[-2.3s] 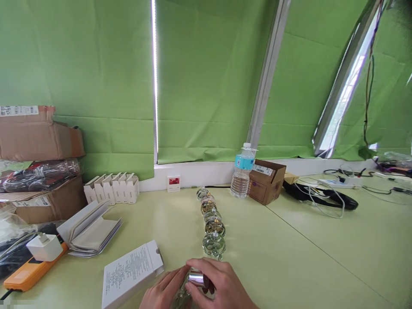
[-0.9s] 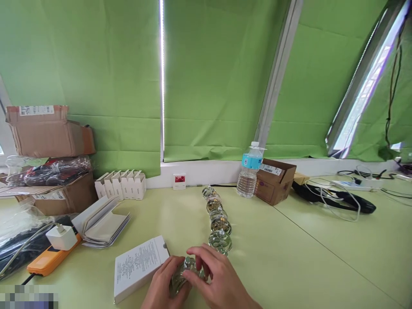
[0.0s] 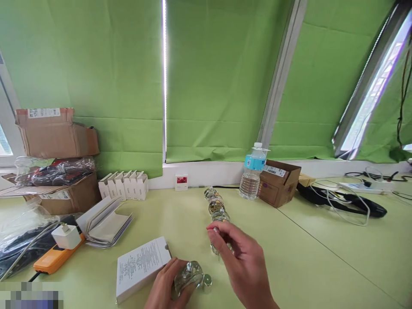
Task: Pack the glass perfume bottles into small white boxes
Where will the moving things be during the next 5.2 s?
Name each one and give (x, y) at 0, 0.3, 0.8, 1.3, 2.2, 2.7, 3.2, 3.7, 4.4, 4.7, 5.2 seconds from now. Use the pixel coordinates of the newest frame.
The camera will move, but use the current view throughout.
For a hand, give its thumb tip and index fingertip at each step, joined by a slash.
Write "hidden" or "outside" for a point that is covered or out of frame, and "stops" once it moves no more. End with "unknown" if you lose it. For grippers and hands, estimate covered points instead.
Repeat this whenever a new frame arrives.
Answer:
clear glass perfume bottle: (189, 276) (187, 277) (189, 278) (189, 275) (217, 262) (230, 264) stops
silver perfume cap: (207, 282) (207, 282) (207, 282) (207, 282) (207, 282) (207, 282) (207, 282) (217, 279) (226, 281) (223, 279) (223, 279)
small silver spray nozzle: (215, 230) (213, 245) (215, 277) (216, 284) (216, 284) (216, 284) (216, 284) hidden hidden hidden hidden
left hand: (197, 283)/(195, 273) (199, 281)/(194, 271) (199, 282)/(194, 269) (193, 281)/(191, 264) (188, 274)/(187, 261) (189, 273)/(189, 268) (189, 273)/(189, 269) (188, 276)/(189, 272) (190, 280)/(191, 278) (189, 280)/(191, 281) (184, 276)/(188, 275)
right hand: (210, 236)/(204, 237) (211, 246)/(205, 250) (226, 280)/(219, 285) (213, 262)/(204, 258) (218, 261)/(222, 265) (235, 266)/(232, 262) (228, 259)/(227, 264) (218, 283)/(215, 286) (221, 300)/(212, 284) outside/(229, 292) outside/(233, 286)

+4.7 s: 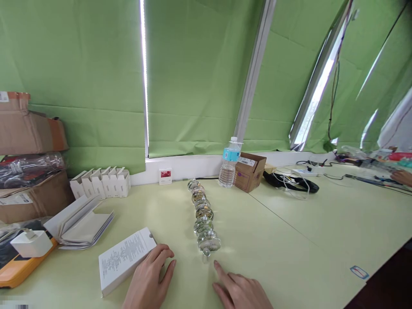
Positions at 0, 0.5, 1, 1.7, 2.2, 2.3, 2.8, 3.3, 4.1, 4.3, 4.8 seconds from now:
small white box with printed text: (126, 260) (126, 260) (133, 245) (138, 244) (130, 256) stops
white cardboard insert: hidden hidden hidden (181, 203) (164, 232) (164, 235) (140, 230) (149, 230) (86, 215) (79, 216) (82, 213)
left hand: (173, 260)/(175, 261) (169, 257)/(173, 257) (144, 254)/(141, 227) (149, 253)/(143, 221) (158, 256)/(158, 224) (150, 250)/(157, 228) (118, 219)/(119, 225) (141, 229)/(141, 224) (97, 220)/(89, 218) (94, 220)/(73, 219) (96, 223)/(75, 218)
right hand: (216, 282)/(209, 264) (222, 280)/(212, 258) (173, 280)/(167, 266) (199, 207)/(199, 214) (184, 220)/(183, 234) (187, 218)/(182, 231) (172, 236)/(171, 236) (175, 231)/(173, 226) (171, 244)/(168, 233) (171, 247)/(166, 240) (170, 252)/(163, 247)

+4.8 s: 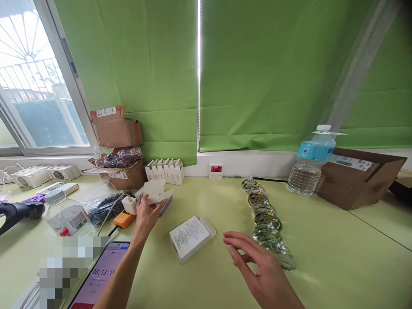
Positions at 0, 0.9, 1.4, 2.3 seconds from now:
small white box with printed text: (191, 238) (191, 238) (191, 238) (194, 223)
left hand: (164, 202)/(151, 194) (156, 209)/(157, 205) (159, 209)/(159, 210) (195, 236)/(188, 207)
right hand: (231, 250)/(222, 242) (228, 254)/(220, 248) (228, 255)/(219, 251) (275, 231)/(290, 208)

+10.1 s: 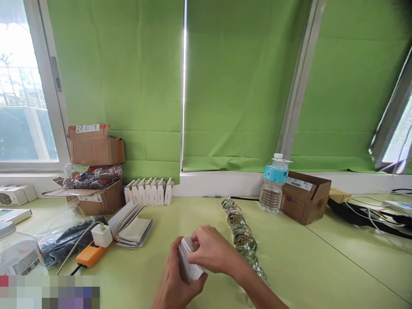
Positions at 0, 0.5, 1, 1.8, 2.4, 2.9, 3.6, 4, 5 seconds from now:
right hand: (199, 257)/(202, 260) (199, 240)/(192, 224) (189, 250)/(190, 255) (196, 256)/(184, 244) (192, 249)/(191, 258) (205, 254)/(200, 260) (197, 262)/(196, 263) (195, 266)/(195, 266) (187, 273)/(189, 274)

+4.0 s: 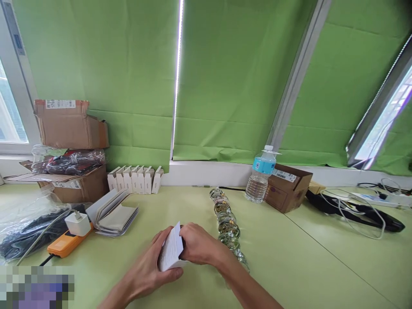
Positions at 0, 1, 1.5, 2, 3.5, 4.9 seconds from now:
small white box with red picture: (171, 250) (168, 251) (162, 249) (160, 246) (124, 246) (124, 246)
pink-tinted glass perfume bottle: hidden hidden hidden (173, 239) hidden (170, 231)
gold perfume cap: hidden hidden (180, 243) (187, 232) (182, 228) hidden
left hand: (177, 272)/(176, 229) (180, 278)/(177, 229) (171, 272)/(173, 231) (165, 267)/(168, 230) unknown
right hand: (178, 254)/(179, 253) (170, 260)/(172, 262) (174, 254)/(174, 257) (182, 238)/(181, 243) (184, 233)/(181, 231) (170, 226)/(175, 226)

